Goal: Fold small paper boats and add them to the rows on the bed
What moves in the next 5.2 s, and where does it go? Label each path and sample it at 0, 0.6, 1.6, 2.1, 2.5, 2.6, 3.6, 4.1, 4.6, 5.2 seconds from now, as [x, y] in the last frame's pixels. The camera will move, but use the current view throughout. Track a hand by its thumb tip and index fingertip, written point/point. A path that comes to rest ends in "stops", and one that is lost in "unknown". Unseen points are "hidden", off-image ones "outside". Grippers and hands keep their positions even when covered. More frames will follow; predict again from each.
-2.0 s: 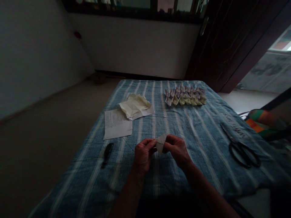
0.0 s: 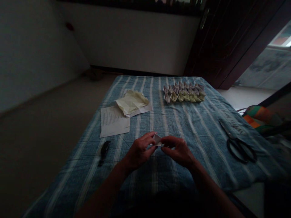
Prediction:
small folded white paper: [158, 140] [158, 140] [160, 146] [160, 146] [162, 145] [163, 145] [163, 144] [161, 141] [160, 146] [159, 148]
left hand: [155, 146]/[156, 149] [161, 146]/[157, 130] [162, 141]/[158, 132] [161, 140]/[159, 134] [163, 141]/[161, 135] [163, 141]/[161, 135] [163, 140]/[163, 146] [161, 136]/[161, 142] [164, 138]/[163, 142] [163, 139]/[161, 144]
right hand: [163, 148]/[159, 143] [161, 143]/[162, 145] [161, 143]/[164, 143] [161, 143]/[163, 141] [163, 141]/[164, 143] [164, 140]/[164, 143] [167, 139]/[167, 142] [163, 141]/[163, 138] [161, 143]/[163, 145] [160, 144]/[163, 146]

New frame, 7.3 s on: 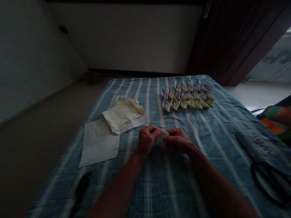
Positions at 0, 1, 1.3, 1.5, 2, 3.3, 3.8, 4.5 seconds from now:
left hand: [163, 130]/[161, 133] [164, 133]/[161, 134] [164, 133]/[160, 135] [163, 132]/[160, 135] [163, 131]/[161, 134] [164, 133]/[159, 138] [166, 136]/[161, 140] [165, 137]/[162, 140]

